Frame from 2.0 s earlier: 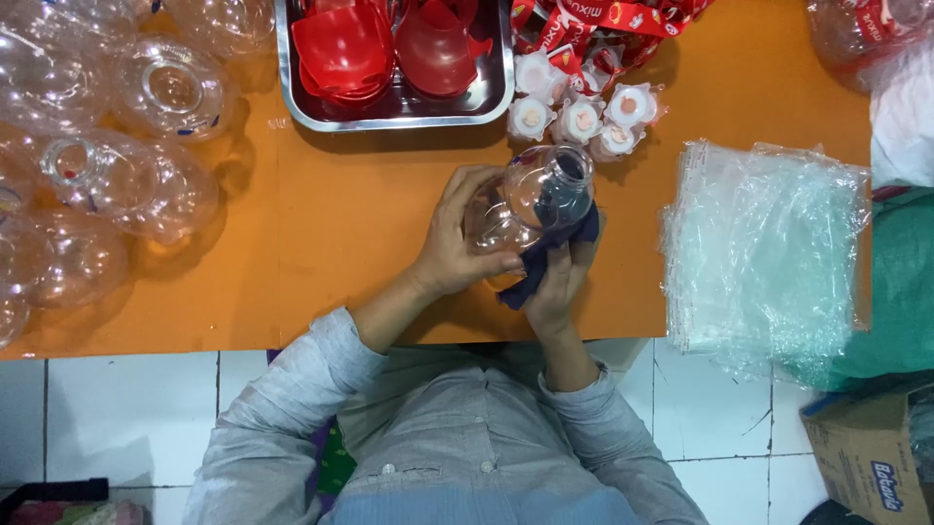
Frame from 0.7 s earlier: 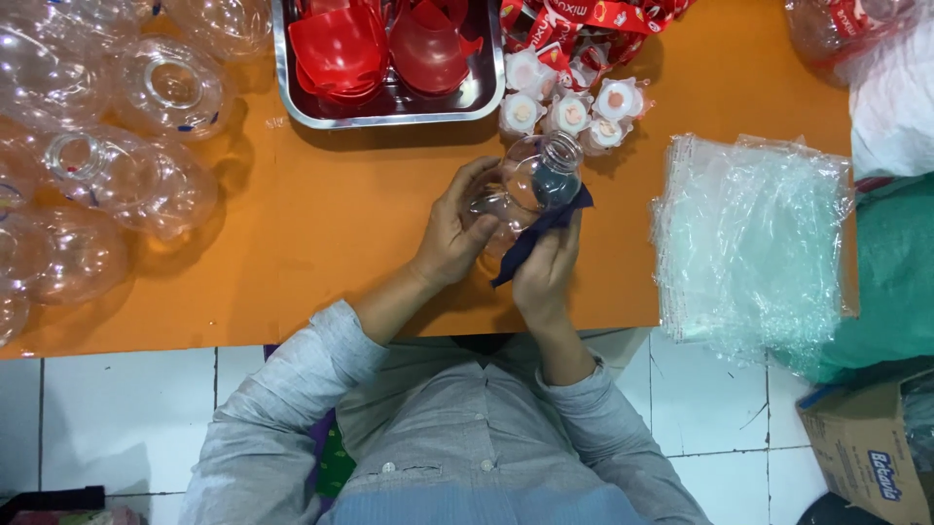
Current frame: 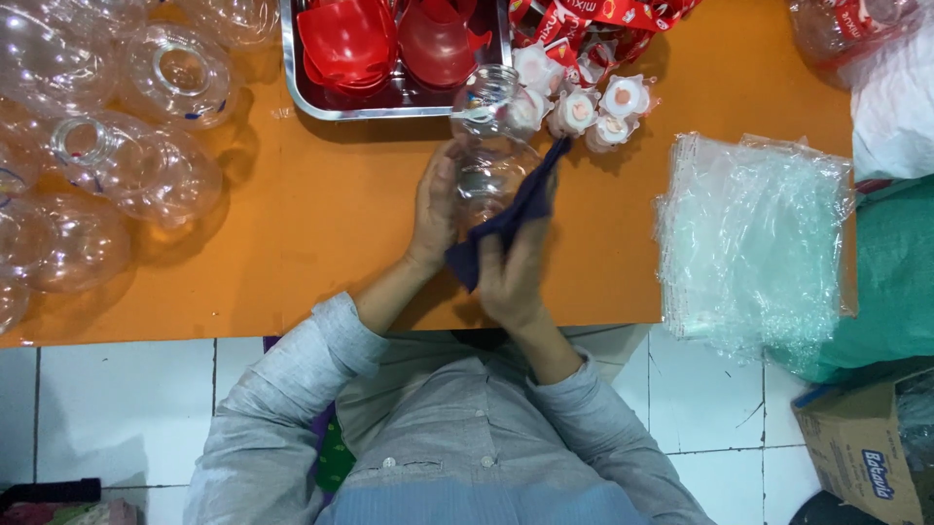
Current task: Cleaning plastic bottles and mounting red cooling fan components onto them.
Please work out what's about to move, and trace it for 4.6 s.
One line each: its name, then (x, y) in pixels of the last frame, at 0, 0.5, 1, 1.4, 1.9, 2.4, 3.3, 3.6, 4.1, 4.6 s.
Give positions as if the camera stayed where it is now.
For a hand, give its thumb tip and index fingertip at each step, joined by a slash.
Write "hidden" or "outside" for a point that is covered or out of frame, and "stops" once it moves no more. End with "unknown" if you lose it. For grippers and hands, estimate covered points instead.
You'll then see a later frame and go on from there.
clear snowman-shaped plastic bottle: (490, 152) (508, 194) (517, 199) (514, 172) (502, 157) (515, 172) (509, 194) (502, 184) (494, 189) (484, 184)
dark navy cloth: (511, 219) (537, 227) (538, 227) (538, 209) (503, 218) (540, 214) (535, 232) (542, 216) (540, 205) (529, 215)
left hand: (443, 160)/(469, 140) (465, 174)/(507, 173) (474, 185)/(512, 179) (489, 187)/(483, 147) (484, 175)/(470, 139) (462, 174)/(502, 166) (503, 235)/(485, 151) (474, 207)/(483, 141) (525, 235)/(511, 161) (510, 218)/(471, 148)
right hand: (492, 235)/(537, 183) (542, 205)/(526, 208) (555, 205)/(541, 216) (537, 213)/(545, 171) (493, 247)/(501, 198) (533, 219)/(568, 176) (523, 236)/(549, 187) (531, 232)/(540, 184) (531, 216)/(536, 181) (559, 183)/(514, 196)

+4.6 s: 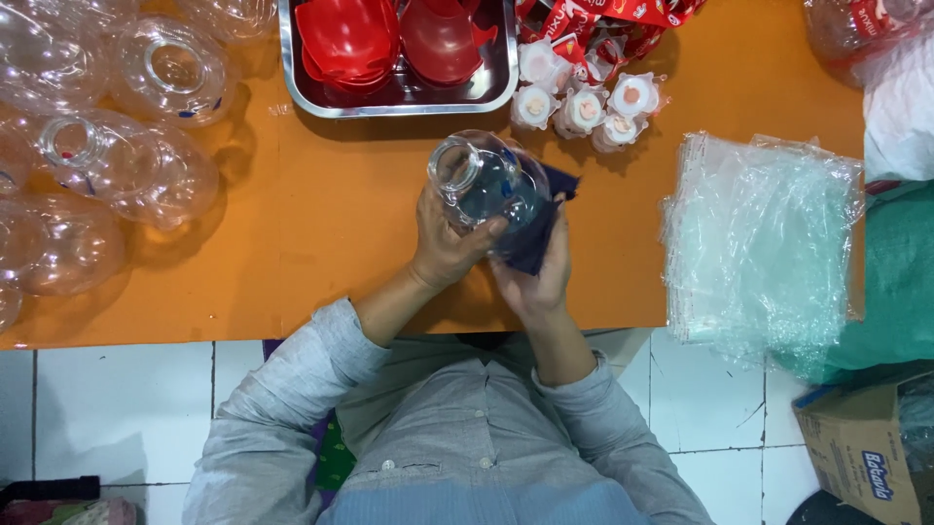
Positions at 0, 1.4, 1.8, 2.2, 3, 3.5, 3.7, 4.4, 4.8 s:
clear snowman-shaped plastic bottle: (487, 185) (470, 173) (477, 175) (460, 169) (464, 168) (449, 154) (459, 164) stops
dark navy cloth: (534, 219) (541, 178) (516, 241) (508, 241) (527, 196) (487, 203) (509, 172) (511, 175) (498, 209)
left hand: (515, 221)/(475, 147) (457, 179)/(483, 148) (479, 198)/(469, 150) (447, 181)/(449, 131) (453, 179)/(463, 133) (412, 170)/(426, 153) (455, 168)/(468, 137) (454, 169)/(465, 133) (450, 170)/(457, 143)
right hand: (566, 185)/(519, 199) (537, 206)/(533, 156) (544, 222)/(508, 196) (530, 247)/(507, 205) (512, 229)/(549, 177) (453, 260)/(484, 188) (505, 218)/(505, 149) (509, 227)/(520, 143) (466, 263)/(508, 182)

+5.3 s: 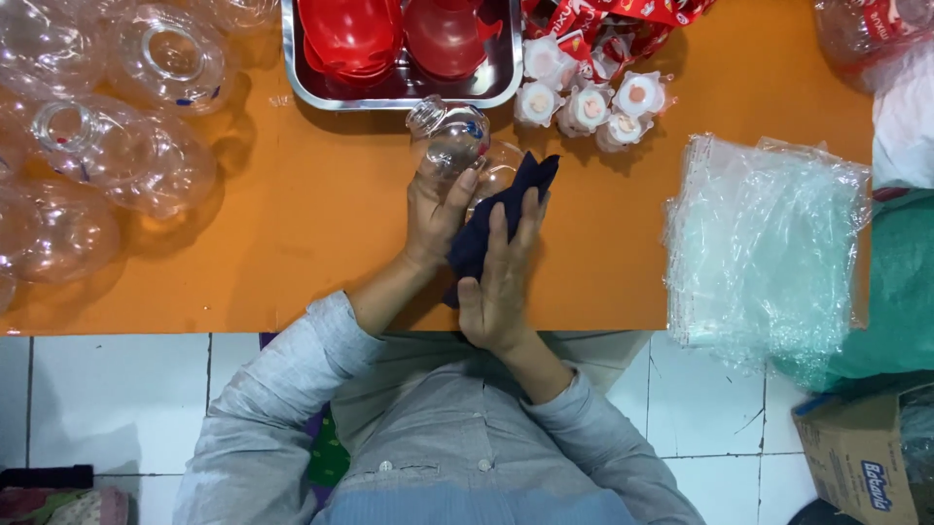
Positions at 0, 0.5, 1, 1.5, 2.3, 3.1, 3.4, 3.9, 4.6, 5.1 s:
clear snowman-shaped plastic bottle: (470, 163) (478, 172) (486, 182) (483, 176) (508, 173) (515, 188) (503, 176) (508, 183) stops
dark navy cloth: (496, 219) (513, 195) (535, 181) (516, 203) (551, 180) (553, 212) (547, 201) (547, 202) (547, 222) (550, 207)
left hand: (478, 170)/(476, 145) (491, 178)/(486, 146) (491, 198)/(496, 181) (493, 186)/(495, 154) (504, 177)/(518, 171) (520, 201)/(513, 175) (507, 181)/(496, 172) (513, 188)/(511, 179) stops
right hand: (467, 279)/(498, 204) (473, 284)/(515, 182) (556, 191)/(527, 155) (501, 255)/(513, 193) (541, 196)/(544, 176) (566, 192)/(541, 171) (556, 222)/(564, 191) (557, 214)/(551, 170) (567, 224)/(551, 184) (564, 194)/(540, 159)

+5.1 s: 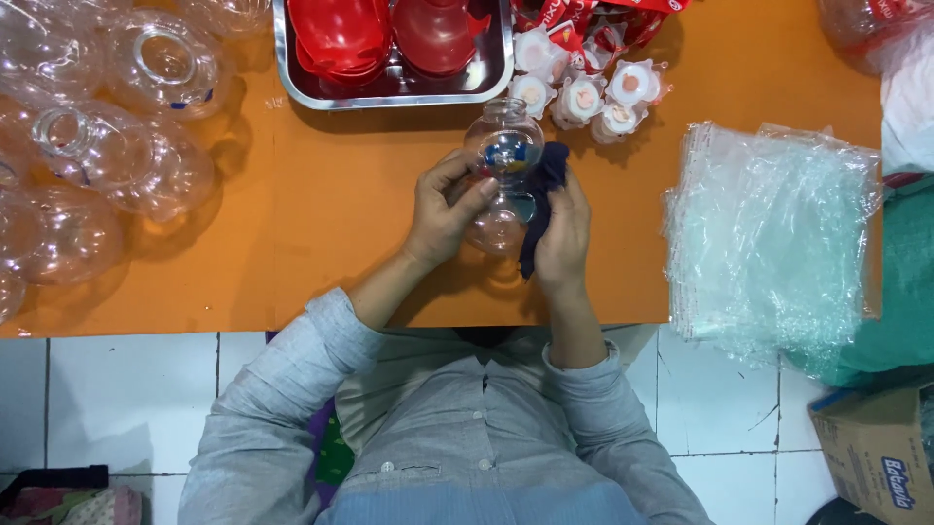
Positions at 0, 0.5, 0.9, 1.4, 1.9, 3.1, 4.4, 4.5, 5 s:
clear snowman-shaped plastic bottle: (501, 178) (507, 182) (490, 158) (498, 164) (491, 153) (507, 186) (535, 231) (532, 227) (530, 218)
dark navy cloth: (541, 201) (545, 202) (527, 200) (533, 179) (503, 196) (555, 199) (593, 229) (593, 224) (567, 252)
left hand: (501, 178)/(499, 176) (504, 189)/(500, 180) (467, 148)/(489, 160) (482, 162)/(497, 155) (447, 130)/(514, 131) (521, 219)/(512, 171) (551, 296)/(537, 210) (554, 299)/(537, 222) (541, 286)/(520, 225)
right hand: (555, 187)/(530, 153) (555, 178)/(532, 161) (527, 224)/(538, 179) (532, 205)/(539, 152) (454, 238)/(499, 187) (560, 224)/(563, 179) (561, 227)/(584, 200) (559, 234)/(576, 214) (558, 253)/(553, 237)

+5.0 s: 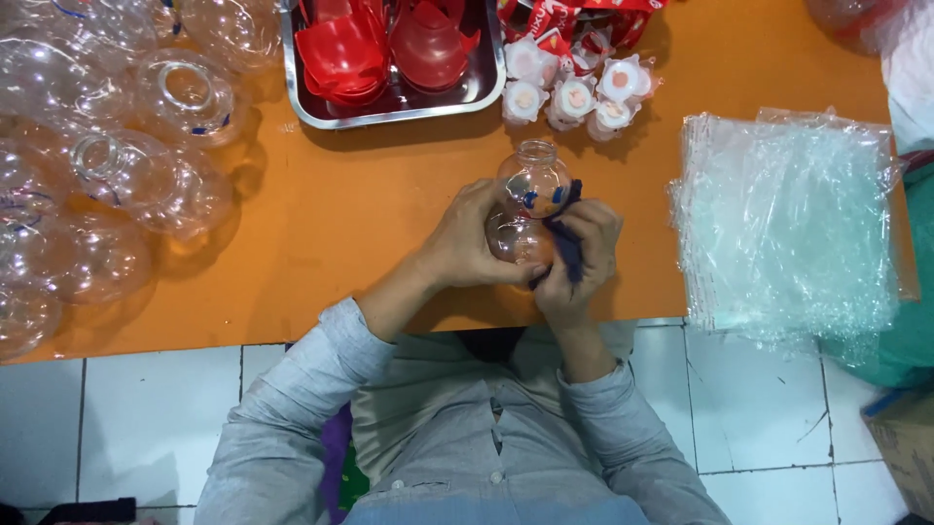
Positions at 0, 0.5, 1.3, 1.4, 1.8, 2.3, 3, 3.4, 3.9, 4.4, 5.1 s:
clear snowman-shaped plastic bottle: (527, 209) (531, 215) (563, 185) (553, 183) (535, 197) (550, 238) (543, 219) (536, 219) (552, 247) (558, 245) (498, 177)
dark navy cloth: (565, 236) (554, 253) (590, 236) (580, 231) (582, 236) (581, 254) (583, 235) (573, 196) (555, 245) (596, 218) (533, 148)
left hand: (543, 274)/(517, 216) (540, 272)/(529, 172) (521, 191)/(525, 153) (512, 196)/(522, 147) (528, 248)/(508, 161) (506, 248)/(531, 166) (535, 261)/(509, 146) (541, 278)/(498, 133) (555, 303)/(548, 181) (550, 303)/(543, 182) (535, 238)/(488, 136)
right hand: (555, 237)/(550, 224) (538, 259)/(541, 229) (530, 234)/(612, 213) (522, 232)/(595, 206) (600, 229)/(593, 203) (603, 203)/(566, 188) (603, 247)/(609, 188) (570, 228)/(532, 193) (553, 209)/(560, 222) (617, 199)/(604, 189) (559, 155)/(540, 105)

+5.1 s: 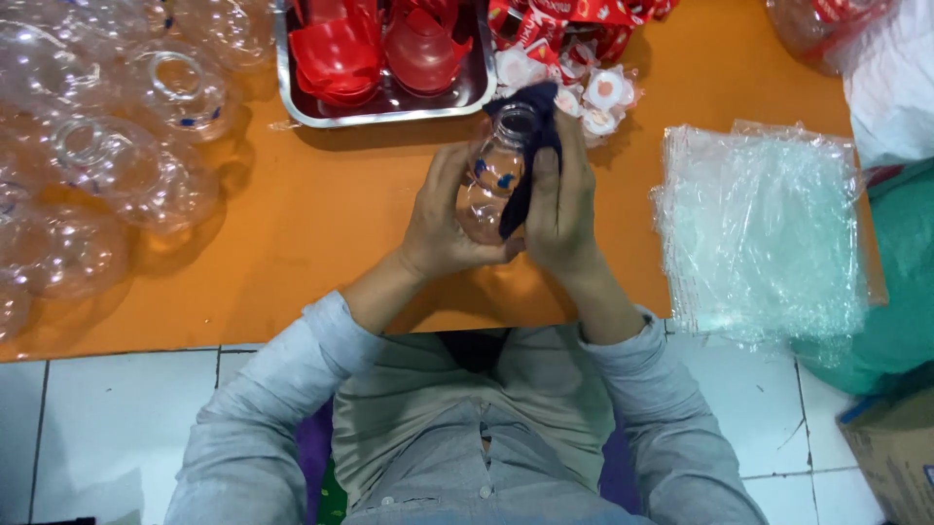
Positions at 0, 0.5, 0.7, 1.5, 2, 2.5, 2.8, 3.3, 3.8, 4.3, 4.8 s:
clear snowman-shaped plastic bottle: (496, 178) (470, 144) (478, 137) (478, 149) (481, 156) (447, 118) (434, 102) (473, 143) (493, 209) (475, 167) (443, 140)
dark navy cloth: (531, 149) (482, 78) (496, 85) (497, 105) (506, 106) (471, 110) (448, 103) (513, 112) (539, 122) (487, 91) (451, 80)
left hand: (531, 239)/(486, 138) (501, 197)/(465, 121) (504, 197)/(467, 116) (502, 197)/(464, 114) (491, 213)/(481, 135) (482, 180)/(432, 83) (474, 169)/(419, 82) (476, 210)/(435, 55) (453, 209)/(492, 129) (477, 203)/(451, 91) (459, 164)/(405, 74)
right hand: (557, 155)/(538, 108) (502, 64)/(475, 88) (515, 81)/(479, 69) (523, 86)/(493, 95) (535, 76)/(494, 74) (468, 142)/(482, 58) (459, 133)/(436, 84) (550, 78)/(503, 55) (593, 94)/(487, 122) (478, 111)/(461, 108) (462, 136)/(425, 109)

